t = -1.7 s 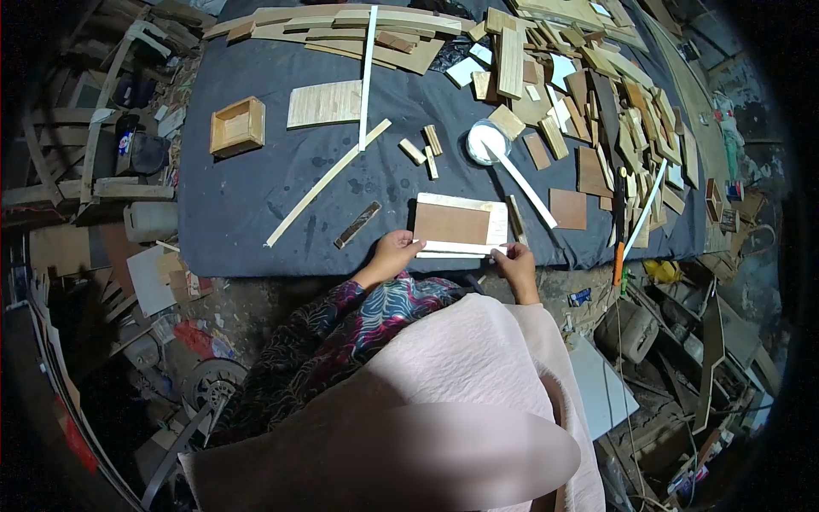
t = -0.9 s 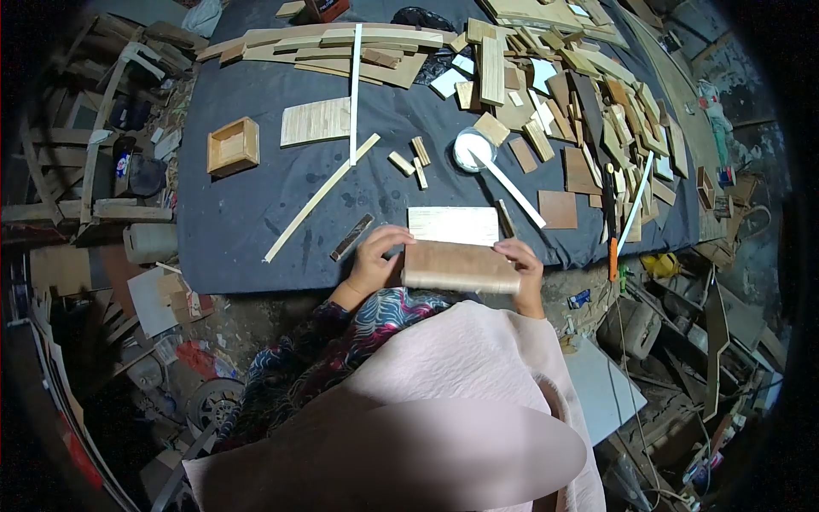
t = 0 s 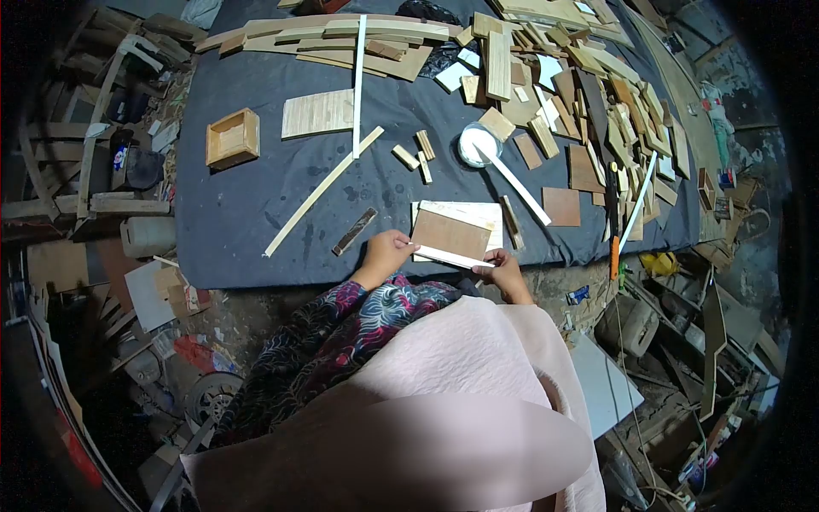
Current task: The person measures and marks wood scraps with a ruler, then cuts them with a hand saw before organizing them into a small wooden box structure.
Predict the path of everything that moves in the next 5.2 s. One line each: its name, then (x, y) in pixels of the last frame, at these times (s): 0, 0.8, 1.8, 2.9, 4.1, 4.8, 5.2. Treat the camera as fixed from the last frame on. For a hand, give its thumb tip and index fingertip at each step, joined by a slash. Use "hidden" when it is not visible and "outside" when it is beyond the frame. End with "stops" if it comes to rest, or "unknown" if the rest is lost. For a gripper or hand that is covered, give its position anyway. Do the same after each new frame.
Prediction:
right hand: (475, 270)/(482, 262) (484, 274)/(488, 264) (485, 272)/(488, 263) (479, 272)/(484, 264) (483, 267)/(492, 252) (491, 264)/(499, 255) (493, 264)/(500, 254)

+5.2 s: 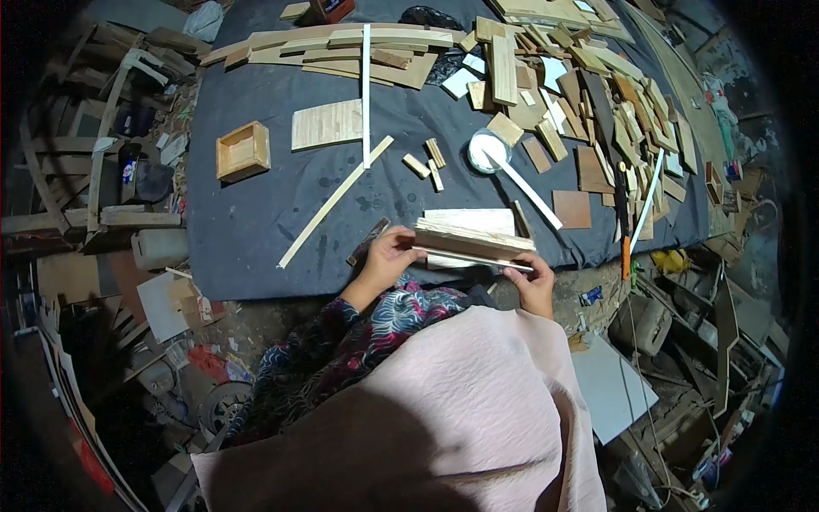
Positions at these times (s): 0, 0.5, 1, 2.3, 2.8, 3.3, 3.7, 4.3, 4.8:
right hand: (506, 270)/(513, 260) (512, 268)/(516, 263) (512, 271)/(520, 264) (496, 269)/(502, 266) (494, 268)/(499, 268) (492, 271)/(499, 271) (495, 272)/(498, 269) (505, 276)/(511, 271) (504, 277)/(512, 273)

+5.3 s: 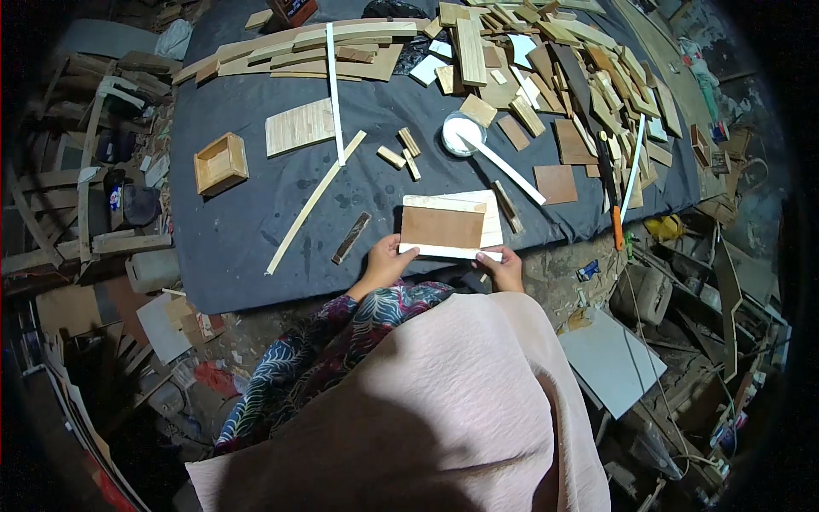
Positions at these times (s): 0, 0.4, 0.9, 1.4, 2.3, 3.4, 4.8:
brown plywood panel with pale edging: (442, 228) (442, 227) (454, 218) (460, 224) (476, 238) (470, 236) (470, 234)
short thin white wood strip: (450, 252) (451, 250) (463, 242) (477, 248) (481, 262) (471, 258) (470, 256)
left hand: (416, 251)/(413, 238) (408, 245)/(400, 226) (413, 241)/(409, 237) (442, 252)/(451, 242) (436, 251)/(431, 228) (427, 238)/(429, 241) (426, 239)/(427, 238)
right hand: (480, 255)/(485, 252) (479, 253)/(483, 251) (491, 243)/(496, 241) (496, 248)/(502, 247) (505, 265)/(507, 264) stops

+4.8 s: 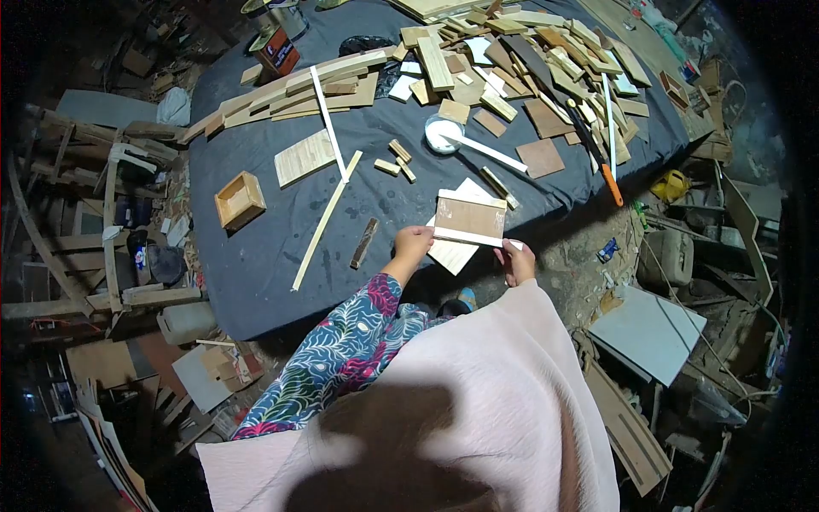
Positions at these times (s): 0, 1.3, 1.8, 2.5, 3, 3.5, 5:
short thin white wood strip: (475, 238) (476, 239) (480, 239) (484, 238) stops
hand saw with orange handle: (595, 154) (595, 154) (595, 154) (595, 154) (595, 154) (585, 135) (525, 241)
left hand: (431, 230)/(433, 230) (435, 229)/(431, 232) (472, 273)/(470, 234) (467, 247)/(467, 230) (477, 216)/(471, 184) stops
right hand: (505, 240)/(506, 240) (504, 238)/(506, 240) (512, 236)/(509, 237) (505, 240)/(506, 240) (509, 239)/(510, 240) (596, 158)/(602, 148) (498, 299)/(507, 299)

